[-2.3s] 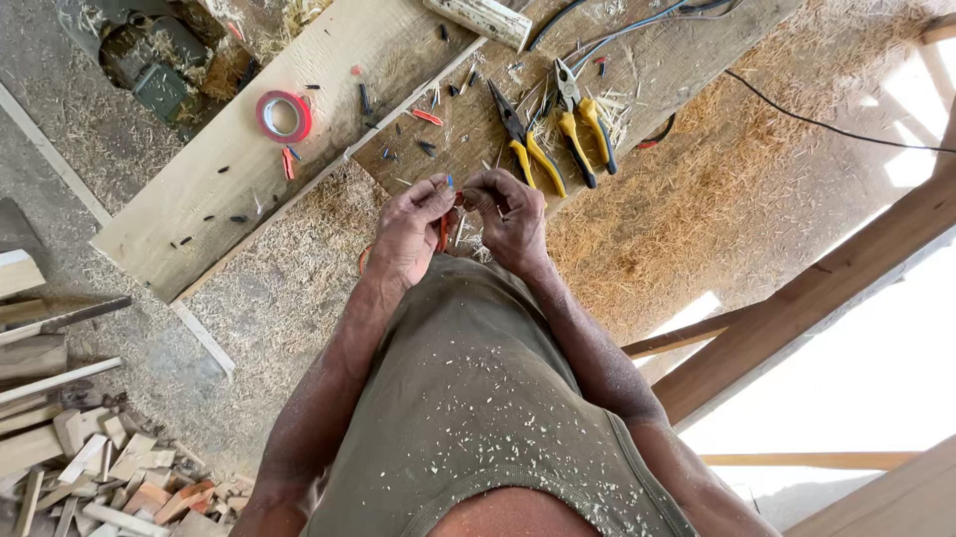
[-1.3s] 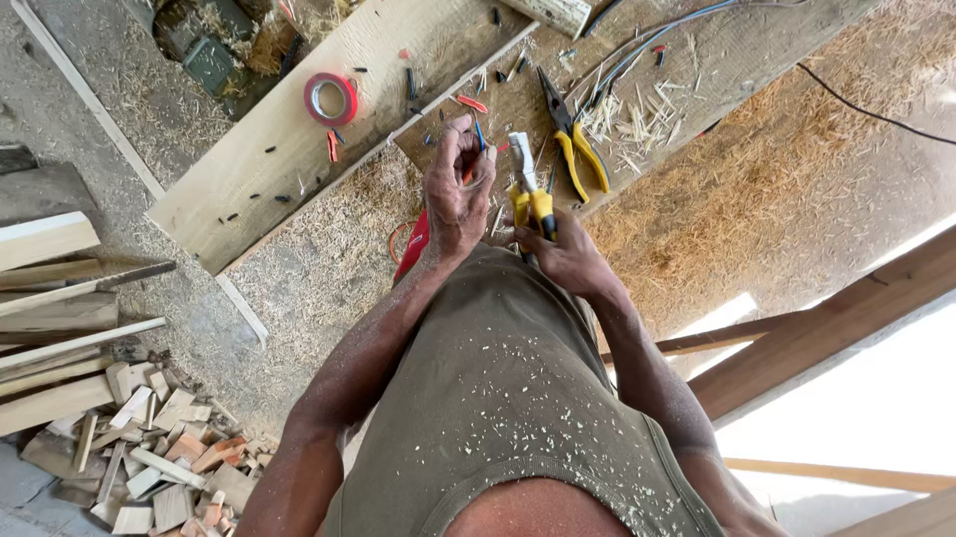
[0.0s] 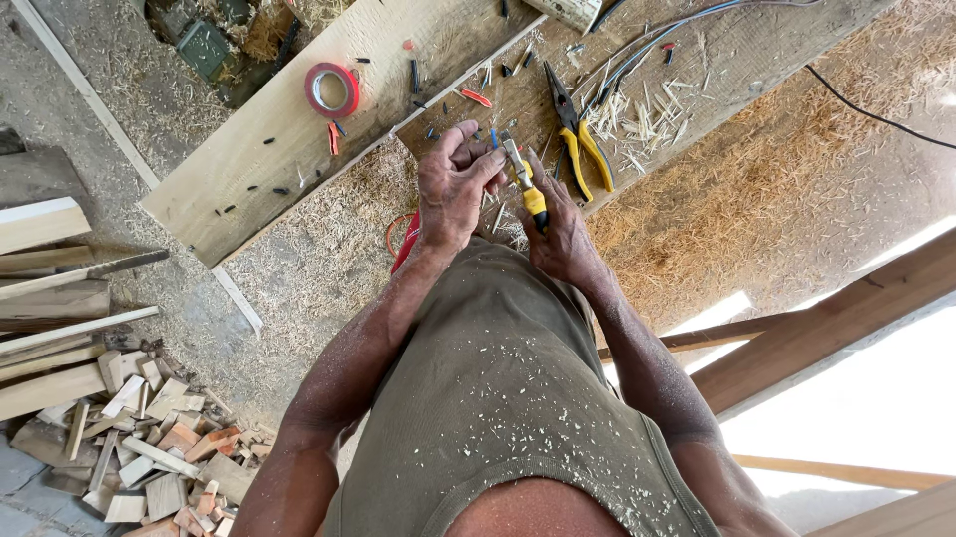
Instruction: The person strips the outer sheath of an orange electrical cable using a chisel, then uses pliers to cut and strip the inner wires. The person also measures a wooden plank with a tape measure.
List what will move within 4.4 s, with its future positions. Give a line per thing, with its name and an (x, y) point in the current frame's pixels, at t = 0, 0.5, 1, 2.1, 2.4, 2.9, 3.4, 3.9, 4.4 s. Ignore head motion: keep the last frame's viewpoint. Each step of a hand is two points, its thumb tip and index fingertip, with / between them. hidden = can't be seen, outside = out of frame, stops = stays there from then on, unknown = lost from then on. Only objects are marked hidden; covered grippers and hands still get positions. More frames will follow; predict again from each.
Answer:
orange electrical cable: (491, 176) (498, 182) (481, 208) (472, 181) (479, 191) (478, 218) (452, 234) (449, 261) (416, 314)
yellow and black combination pliers: (529, 188) (529, 189) (535, 190) (662, 122) (677, 23) stops
left hand: (498, 153)/(477, 122) (505, 161)/(484, 128) (501, 165)/(497, 142) (471, 182)/(459, 151) (481, 190)/(473, 158) (485, 209)/(489, 182) (464, 201)/(475, 172) (423, 264)/(438, 239) (421, 306)/(434, 291)
right hand: (524, 211)/(530, 161) (521, 217)/(529, 160) (541, 210)/(542, 155) (618, 125)/(633, 130) (530, 184)/(518, 176) (504, 200)/(487, 212) (484, 233)/(485, 218) (439, 268)/(434, 269) (427, 319)/(428, 317)

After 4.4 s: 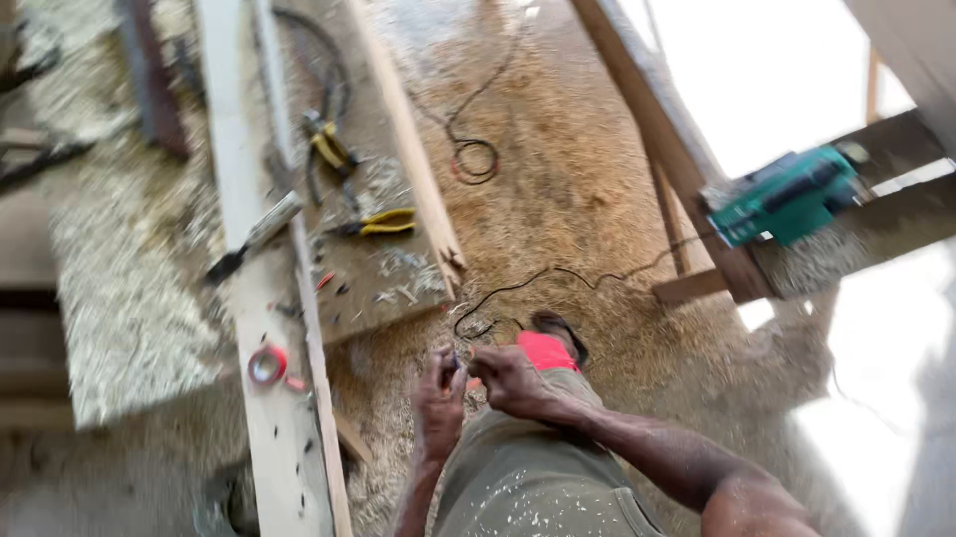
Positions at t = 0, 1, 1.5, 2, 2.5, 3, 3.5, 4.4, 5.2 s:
orange electrical cable: (469, 380) (486, 274) (508, 337) (497, 347) (504, 337) (512, 338) (498, 319) (486, 309) (475, 327)
left hand: (462, 371)/(455, 354) (521, 280)/(511, 264) (507, 302)/(491, 284) (489, 312)/(476, 296) (499, 315)/(487, 294) (495, 304)/(484, 289) (492, 310)/(480, 295) (490, 307)/(471, 292) (474, 319)/(457, 304)
right hand: (480, 373)/(477, 370) (530, 280)/(532, 296) (512, 283)/(516, 292) (504, 312)/(502, 305) (507, 317)/(511, 325) (511, 298)/(508, 294) (506, 306)/(506, 314) (504, 300)/(504, 300) (499, 293)/(508, 309)

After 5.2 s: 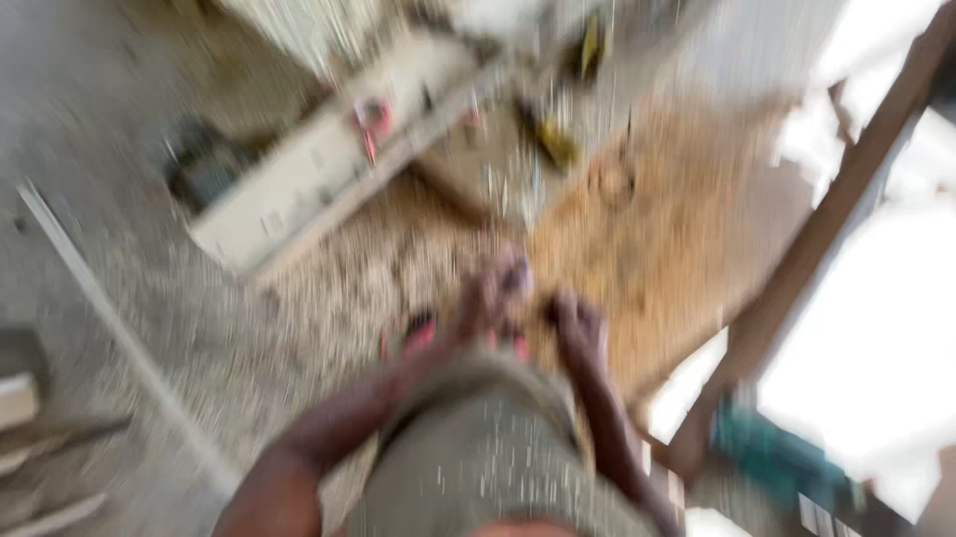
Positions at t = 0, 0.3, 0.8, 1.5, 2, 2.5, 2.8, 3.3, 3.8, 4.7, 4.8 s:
orange electrical cable: (515, 291) (492, 327) (516, 322) (467, 323) (477, 276) (571, 292) (621, 252) (676, 207) (681, 175) (769, 83) (772, 83)
left hand: (523, 286)/(525, 263) (523, 289)/(518, 260) (528, 322)/(537, 298) (476, 321)/(486, 291) (479, 306)/(493, 289) (582, 291)/(579, 292) (637, 278)/(634, 275) (684, 218)/(675, 223) (718, 159)/(704, 170) (787, 52)/(779, 60) (788, 52)/(779, 61)
right hand: (560, 294)/(548, 309) (542, 301)/(548, 293) (533, 324)/(532, 330) (491, 325)/(490, 322) (491, 310)/(484, 313) (587, 291)/(580, 302) (620, 283)/(614, 293) (730, 298)/(711, 300) (789, 219)/(770, 222) outside outside

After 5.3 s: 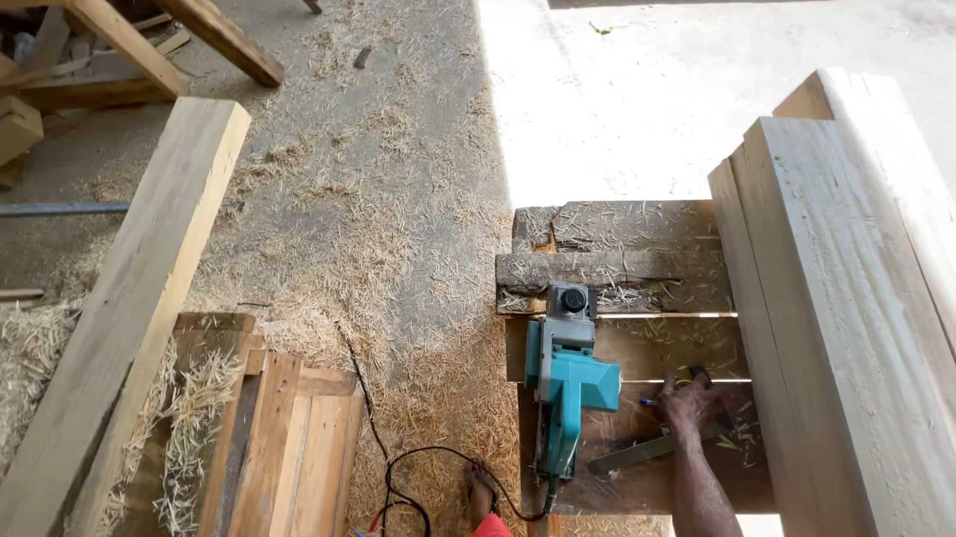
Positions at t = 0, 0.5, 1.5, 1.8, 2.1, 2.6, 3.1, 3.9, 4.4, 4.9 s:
yellow tape measure: (684, 388) (687, 400) outside outside outside outside outside outside outside outside
right hand: (666, 365)/(706, 364) (710, 383)/(673, 369) outside outside outside outside outside outside (326, 497)/(324, 487) outside

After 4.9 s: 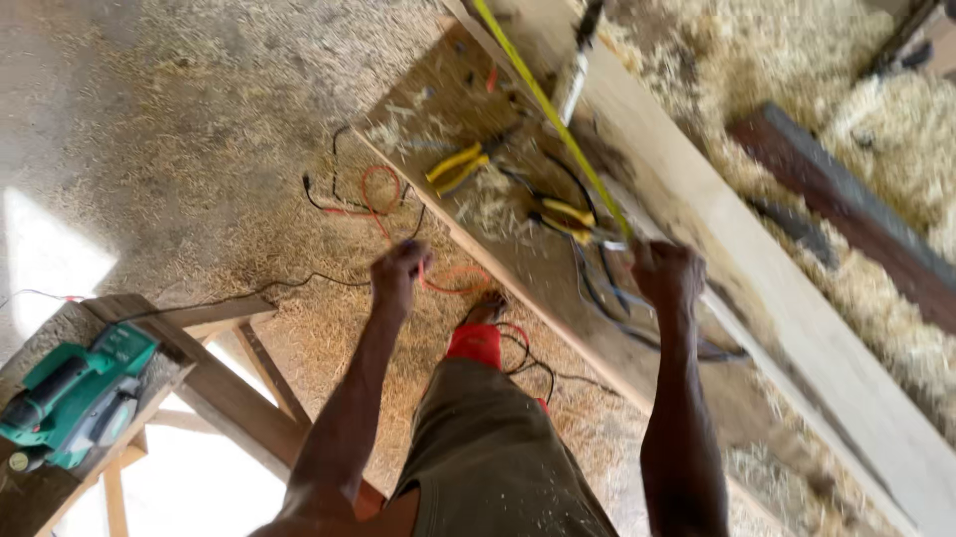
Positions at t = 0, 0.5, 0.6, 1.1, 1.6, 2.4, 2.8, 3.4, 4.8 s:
orange electrical cable: (441, 286) (425, 292) (426, 294) (419, 263) (425, 236) (583, 380) (658, 429) (658, 455) (679, 481)
yellow tape measure: (651, 260) (534, 53) (532, 52) (563, 80) (802, 354) outside outside outside outside
left hand: (421, 245)/(424, 247) (383, 333)/(384, 331) (385, 336)/(386, 334) (396, 278)/(399, 278) (459, 279)/(460, 277) (595, 354)/(600, 351) (659, 438)/(657, 435) (662, 449)/(664, 449) (696, 465)/(690, 461)
right hand: (636, 241)/(640, 256) (503, 7)/(516, 38) (498, 5)/(512, 36) (546, 47)/(555, 83) (792, 323)/(793, 359) outside outside outside outside

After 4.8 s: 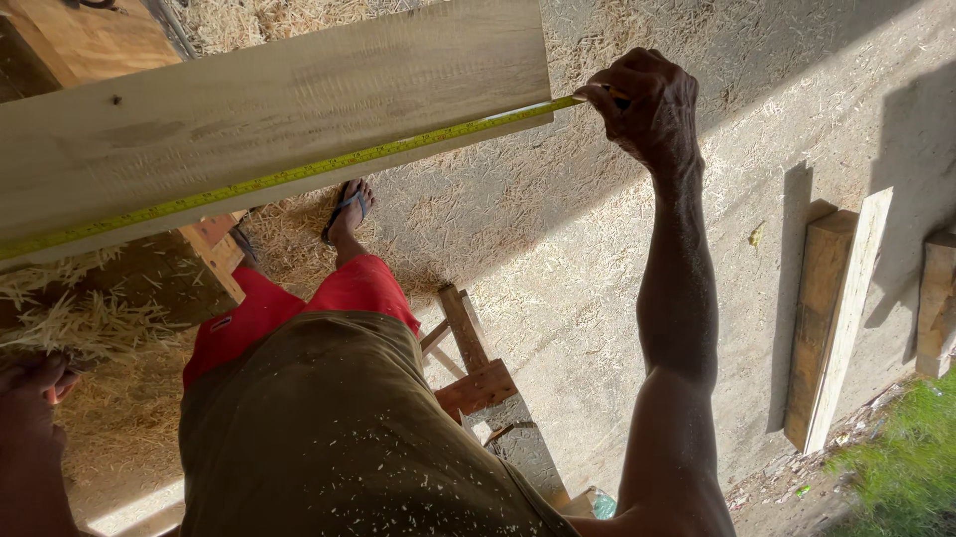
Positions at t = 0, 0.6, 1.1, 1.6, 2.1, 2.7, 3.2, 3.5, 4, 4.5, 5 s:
orange electrical cable: (52, 392) (52, 390) (55, 390) (54, 389) (55, 388) (55, 388) (56, 386) (57, 372) (29, 385) (2, 431) outside
yellow tape measure: (620, 101) (624, 98) (625, 94) (624, 94) (625, 94) (626, 91) (627, 91) (620, 94) (583, 59) (246, 145) outside
left hand: (63, 344)/(60, 347) (64, 344)/(71, 359) (62, 339)/(65, 343) (61, 347)/(70, 350) (63, 343)/(70, 346) (59, 342)/(64, 344) (61, 347)/(65, 350) (59, 343)/(52, 338) (52, 300)/(59, 300) (55, 341)/(60, 337) (11, 449)/(26, 433)
right hand: (579, 87)/(592, 88) (594, 78)/(595, 83) (591, 83)/(596, 81) (591, 85)/(598, 83) (590, 82)/(596, 82) (588, 78)/(596, 80) (590, 75)/(595, 78) (585, 78)/(591, 79) (554, 58)/(561, 51) unknown

